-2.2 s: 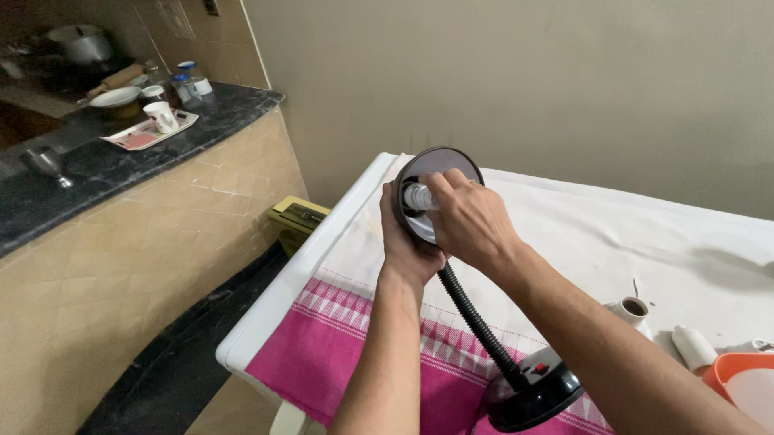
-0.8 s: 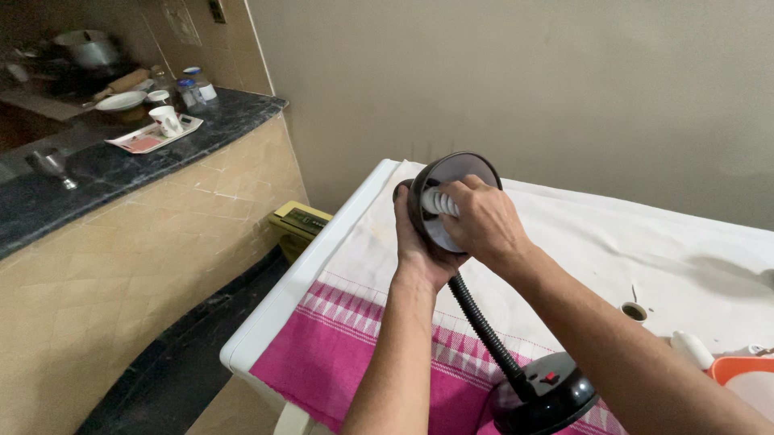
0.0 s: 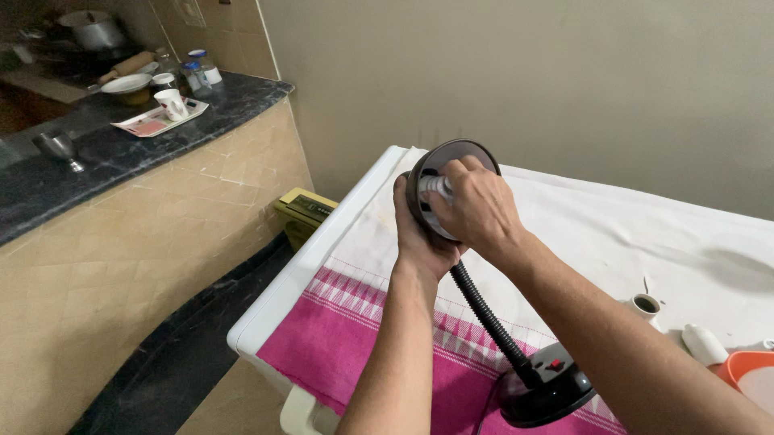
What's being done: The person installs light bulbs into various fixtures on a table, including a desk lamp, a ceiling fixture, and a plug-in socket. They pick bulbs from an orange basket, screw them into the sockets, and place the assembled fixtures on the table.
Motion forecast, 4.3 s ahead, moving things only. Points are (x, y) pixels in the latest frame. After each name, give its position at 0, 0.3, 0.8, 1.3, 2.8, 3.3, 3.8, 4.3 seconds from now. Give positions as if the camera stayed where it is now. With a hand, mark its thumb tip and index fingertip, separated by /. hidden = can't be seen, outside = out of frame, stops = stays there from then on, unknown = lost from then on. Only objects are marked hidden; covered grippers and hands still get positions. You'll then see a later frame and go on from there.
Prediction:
white spiral bulb: (438, 186) (435, 192) (434, 189) (430, 191) (429, 194) (429, 189) (436, 196) (443, 203)
right hand: (432, 193)/(446, 174) (448, 200)/(433, 179) (432, 197)/(436, 168) (432, 203)/(434, 163) (435, 212)/(433, 186) (419, 185)/(428, 185) (435, 203)/(435, 191) (510, 242)/(513, 214)

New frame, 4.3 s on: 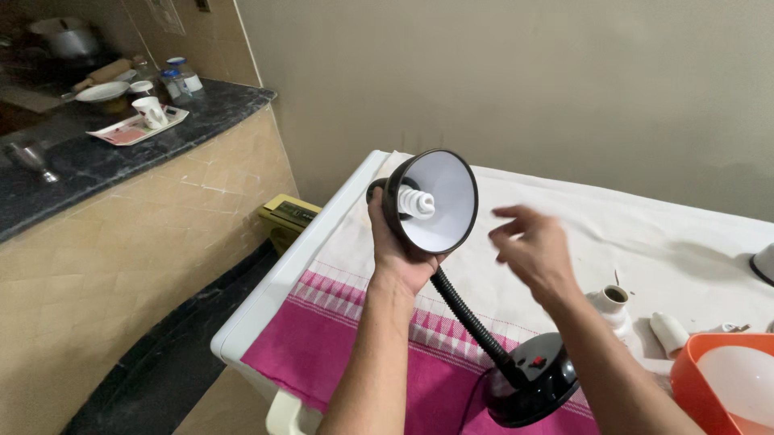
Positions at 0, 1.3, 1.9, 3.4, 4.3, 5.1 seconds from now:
black gooseneck desk lamp: (453, 300) (438, 66) (450, 118) (424, 130) stops
white round-base bulb holder: (611, 309) hidden hidden (593, 324) (599, 354) (563, 334)
left hand: (370, 188)/(420, 182) (7, 415)/(36, 433) (366, 123)/(379, 133) (349, 334)/(343, 328) (604, 376)/(570, 301) (576, 353)/(541, 304)
right hand: (483, 240)/(486, 214) (412, 62)/(427, 61) (434, 112)/(433, 121) (607, 317)/(619, 282) (593, 364)/(613, 339) (663, 374)/(708, 306)

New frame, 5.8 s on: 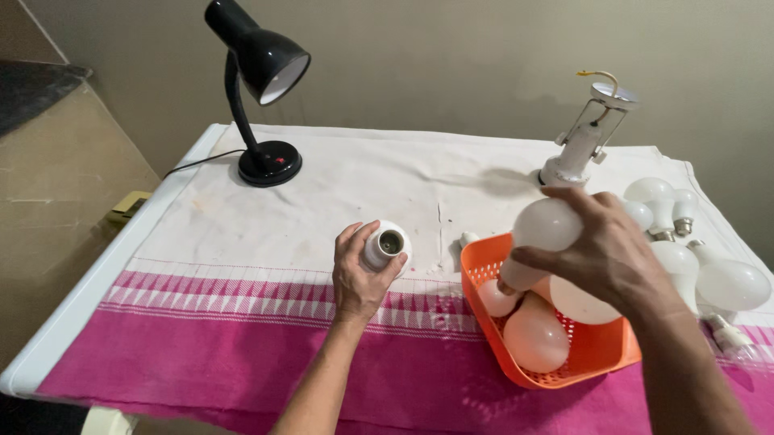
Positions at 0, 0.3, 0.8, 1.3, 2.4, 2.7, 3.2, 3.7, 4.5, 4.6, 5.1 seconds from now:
white round-base bulb holder: (387, 245) (380, 223) (367, 213) (363, 216) (356, 222) (359, 230) (378, 235) (376, 236) (374, 238) (372, 238) (373, 232)
large white LED bulb: (539, 239) (538, 187) (433, 196) (428, 204) (424, 204) (446, 207) (465, 187) (459, 179) (456, 178) (455, 179) (460, 188)
left hand: (405, 256)/(376, 225) (396, 236)/(371, 203) (392, 229)/(370, 193) (386, 231)/(364, 196) (379, 236)/(360, 203) (371, 238)/(325, 201) (378, 234)/(366, 227) (375, 236)/(361, 229) stops
right hand: (517, 258)/(554, 192) (551, 192)/(576, 139) (423, 229)/(452, 151) (421, 227)/(447, 153) (423, 223)/(453, 158) (458, 196)/(475, 177) (428, 215)/(438, 201) (428, 199)/(434, 189) (422, 207)/(446, 186) (425, 211)/(443, 185) (425, 209)/(435, 191)

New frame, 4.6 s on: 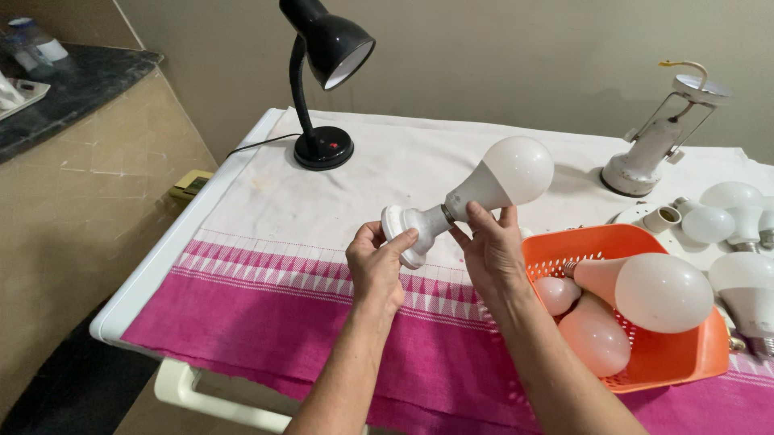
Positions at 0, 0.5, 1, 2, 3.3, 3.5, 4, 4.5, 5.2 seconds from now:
white round-base bulb holder: (412, 232) (413, 225) (412, 220) (414, 225) (415, 232) (428, 247) (424, 233) (385, 223) (391, 218)
large white LED bulb: (504, 176) (510, 186) (507, 188) (511, 185) (509, 184) (515, 178) (507, 156) (474, 175) (417, 150)
left hand: (412, 230)/(396, 223) (416, 229)/(401, 225) (417, 228)/(400, 221) (416, 225)/(399, 221) (415, 233)/(399, 225) (418, 241)/(409, 234) (417, 231)/(404, 225) (386, 231)/(372, 228) (360, 236)/(349, 234)
right hand: (469, 207)/(490, 182) (470, 205)/(481, 187) (467, 203)/(483, 193) (475, 207)/(489, 186) (461, 205)/(480, 185) (481, 217)/(480, 175) (470, 194)/(469, 174) (433, 199)/(441, 188) (397, 193)/(420, 169)

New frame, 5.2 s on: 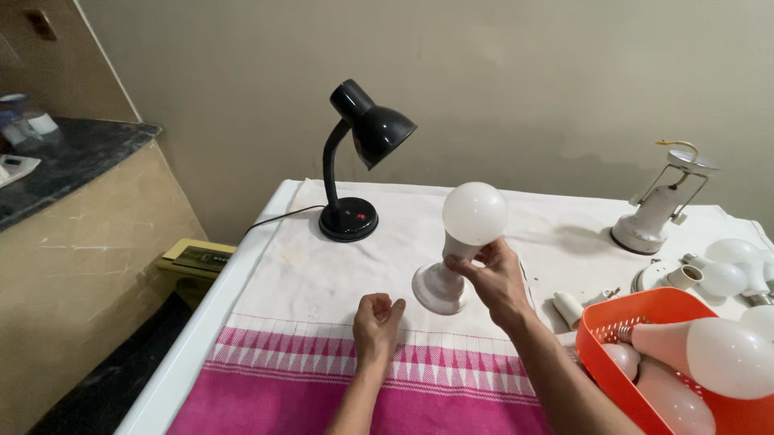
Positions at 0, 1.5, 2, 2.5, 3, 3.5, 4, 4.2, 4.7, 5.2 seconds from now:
white round-base bulb holder: (443, 285) (413, 215) stops
large white LED bulb: (472, 222) (415, 171) stops
white half-round light fixture: (680, 284) (680, 284) (680, 284) (680, 284) (681, 310) (677, 292) (664, 187) (636, 153) (477, 301) (483, 324)
left hand: (402, 302)/(389, 300) (399, 307)/(387, 296) (512, 340)/(501, 316) (537, 333)/(516, 314) (524, 337)/(506, 323) (565, 314)/(553, 305) (570, 263)/(532, 240) (569, 246)/(512, 203) (470, 315)/(455, 297) (470, 288)/(465, 277)
right hand: (448, 261)/(463, 236) (434, 242)/(447, 228) (664, 345)/(663, 328) (736, 286)/(727, 273) (665, 280)/(665, 265) (671, 263)/(671, 247) (680, 189)/(691, 164) (656, 154)/(673, 124) (508, 263)/(519, 241) (489, 299)/(509, 255)

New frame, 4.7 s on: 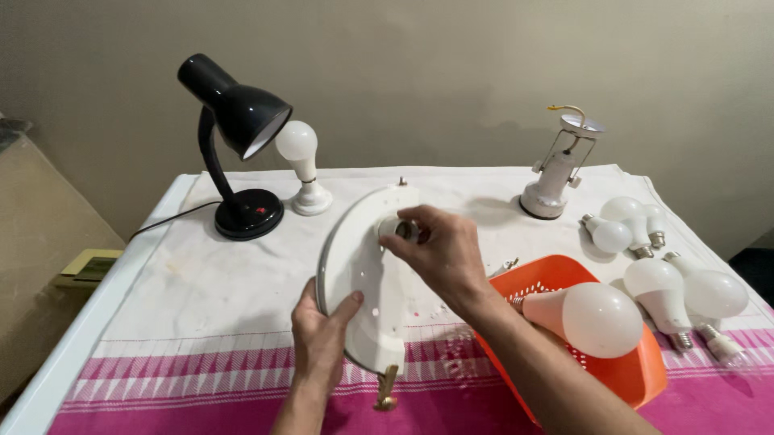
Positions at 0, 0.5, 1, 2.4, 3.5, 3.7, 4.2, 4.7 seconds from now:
large white LED bulb: (589, 318) (589, 318) (589, 318) (398, 236) (390, 230) (395, 227) (426, 243) (415, 255)
white half-round light fixture: (366, 280) (374, 304) (378, 299) (348, 299) (343, 287) (343, 289) (327, 281) (303, 277)
left hand: (358, 296)/(346, 278) (353, 268)/(358, 255) (359, 258)/(374, 253) (317, 244)/(329, 239) (334, 236)/(330, 230) (338, 237)/(332, 231) (346, 237)/(338, 224) (343, 229)/(330, 211)
right hand: (385, 237)/(399, 212) (375, 277)/(393, 228) (486, 297)/(500, 255) (408, 289)/(395, 189) (405, 276)/(396, 190) (393, 260)/(417, 182) (428, 267)/(457, 210) (423, 261)/(448, 225)

